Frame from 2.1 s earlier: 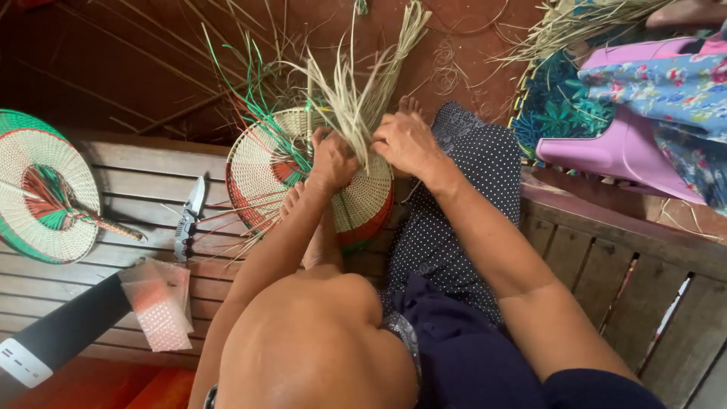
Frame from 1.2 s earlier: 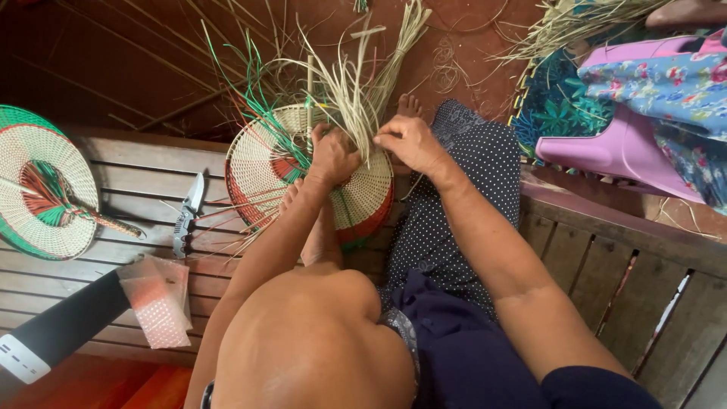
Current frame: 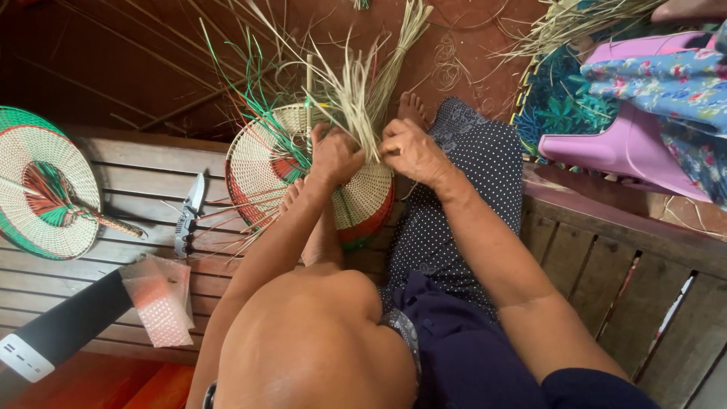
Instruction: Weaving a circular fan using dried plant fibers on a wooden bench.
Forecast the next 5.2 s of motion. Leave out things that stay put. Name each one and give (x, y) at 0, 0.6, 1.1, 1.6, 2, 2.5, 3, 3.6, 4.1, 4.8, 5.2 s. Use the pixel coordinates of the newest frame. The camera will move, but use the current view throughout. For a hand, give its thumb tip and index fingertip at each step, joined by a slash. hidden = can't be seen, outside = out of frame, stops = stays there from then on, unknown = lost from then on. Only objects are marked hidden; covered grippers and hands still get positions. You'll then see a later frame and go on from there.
right hand: (383, 159)/(383, 160) (377, 137)/(379, 137) (373, 147)/(377, 142) (371, 140)/(375, 138) (378, 128)/(381, 132) (371, 139)/(375, 139) (363, 129)/(363, 131) (382, 149)/(376, 138) (382, 160)/(386, 158) (374, 157)/(377, 147) (374, 140)/(373, 138)

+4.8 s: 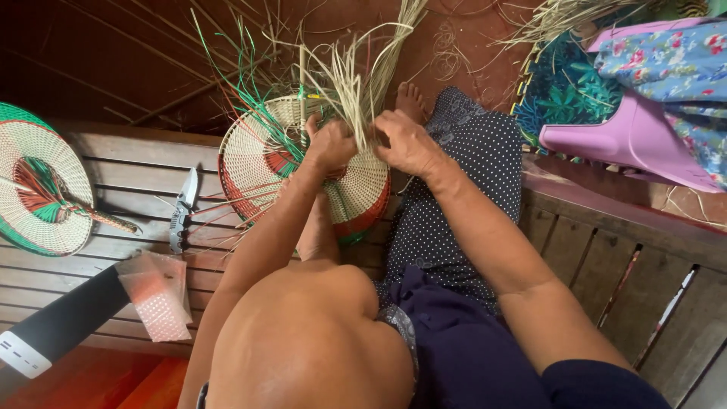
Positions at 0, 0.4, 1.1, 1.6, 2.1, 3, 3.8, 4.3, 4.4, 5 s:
right hand: (373, 153)/(375, 143) (372, 136)/(372, 134) (371, 126)/(372, 125) (379, 160)/(379, 154) (377, 130)/(375, 131) (375, 131)/(374, 130) (378, 138)/(374, 132) (381, 120)/(380, 119) (380, 122)/(379, 121) (380, 146)/(376, 141)

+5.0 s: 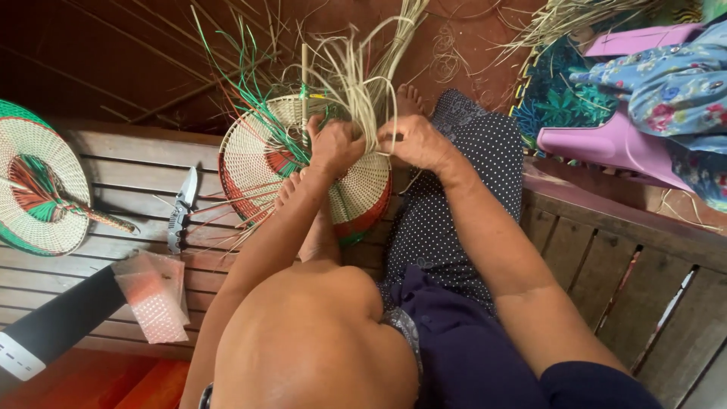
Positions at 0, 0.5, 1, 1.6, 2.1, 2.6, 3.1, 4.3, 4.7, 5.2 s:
bunch of pale dried fiber strands: (360, 105) (344, 99) (351, 104) (357, 106) (363, 107) (359, 106) (341, 88) (350, 107) (354, 107) (357, 116)
left hand: (370, 134)/(353, 147) (363, 137)/(352, 147) (358, 140)/(350, 144) (368, 139)/(356, 147) (369, 144)/(358, 151) (364, 141)/(353, 141) (359, 138)/(356, 134) (273, 50)/(229, 27) (370, 155)/(375, 122) (391, 186)/(395, 169)
right hand: (379, 148)/(375, 144) (359, 124)/(354, 120) (377, 143)/(368, 129) (377, 138)/(372, 133) (378, 128)/(377, 132) (362, 195)/(377, 137) (330, 114)/(329, 128) (387, 147)/(405, 87) (388, 148)/(376, 135) (427, 50)/(425, 48)

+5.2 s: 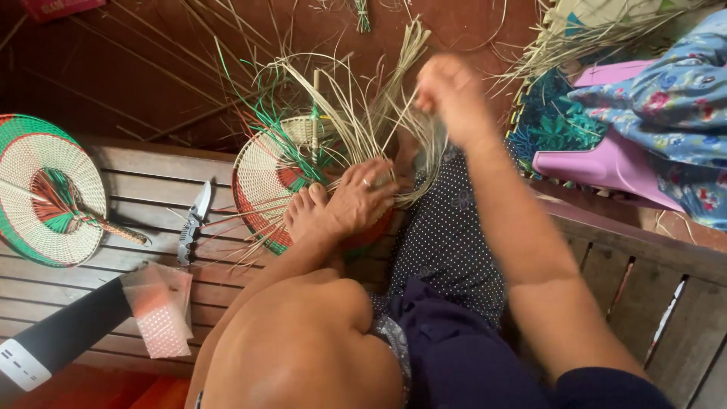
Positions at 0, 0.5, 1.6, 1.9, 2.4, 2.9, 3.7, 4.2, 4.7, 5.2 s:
bunch of pale dried fiber strands: (361, 136) (363, 139) (359, 132) (357, 132) (358, 142) (364, 133) (362, 135) (353, 120) (357, 133) (356, 133)
left hand: (391, 202)/(395, 186) (394, 217)/(400, 203) (382, 152)/(379, 150) (395, 135)/(370, 154) (377, 148)/(360, 158) (432, 149)/(438, 146) (383, 132)/(369, 132) (430, 138)/(440, 137) (396, 127)/(368, 149) (388, 140)/(377, 143)
right hand: (425, 78)/(424, 77) (372, 151)/(373, 139) (384, 151)/(381, 149) (385, 152)/(384, 154) (382, 151)/(377, 149) (372, 151)/(370, 143) (383, 150)/(378, 146) (379, 142)/(377, 127) (387, 150)/(383, 148) (380, 155)/(377, 147)

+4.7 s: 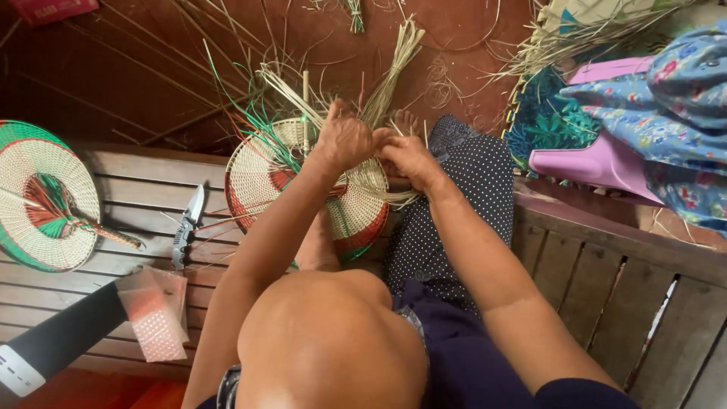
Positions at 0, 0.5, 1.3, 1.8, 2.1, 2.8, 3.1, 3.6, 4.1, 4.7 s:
left hand: (387, 131)/(360, 152) (379, 143)/(369, 146) (378, 139)/(361, 147) (371, 151)/(357, 157) (396, 144)/(395, 143) (371, 187)/(379, 178) (360, 154)/(363, 156) (338, 171)/(331, 172) (334, 164)/(334, 165) (321, 173)/(312, 177)
right hand: (379, 154)/(375, 151) (372, 159)/(369, 151) (370, 159)/(366, 155) (375, 158)/(367, 149) (366, 159)/(363, 150) (373, 133)/(370, 137) (312, 190)/(309, 197) (365, 162)/(364, 140) (365, 162)/(363, 133) (369, 156)/(368, 149)

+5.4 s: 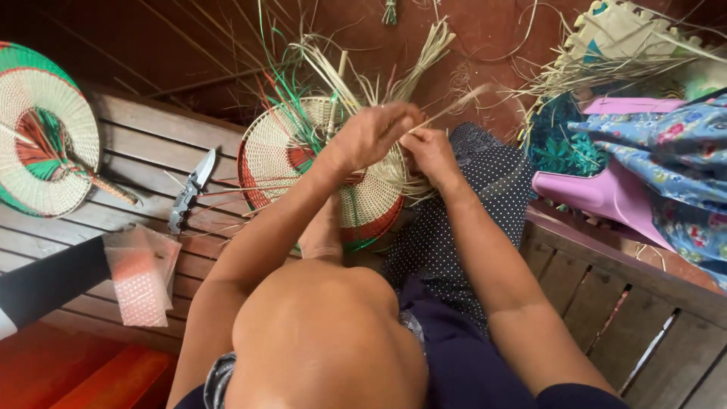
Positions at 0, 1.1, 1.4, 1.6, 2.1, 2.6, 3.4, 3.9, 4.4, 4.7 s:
left hand: (413, 124)/(421, 119) (391, 137)/(380, 139) (285, 102)/(282, 101) (368, 147)/(363, 130) (363, 161)/(359, 161) (360, 162)/(363, 159) (297, 178)/(296, 173) (289, 204)/(296, 197) (354, 152)/(352, 145) (368, 157)/(365, 151)
right hand: (399, 144)/(398, 144) (401, 149)/(395, 144) (392, 155)/(393, 143) (392, 155)/(393, 145) (384, 156)/(384, 136) (386, 153)/(388, 131) (391, 145)/(391, 140) (389, 145)/(389, 139) (404, 185)/(400, 146) (404, 167)/(396, 136)

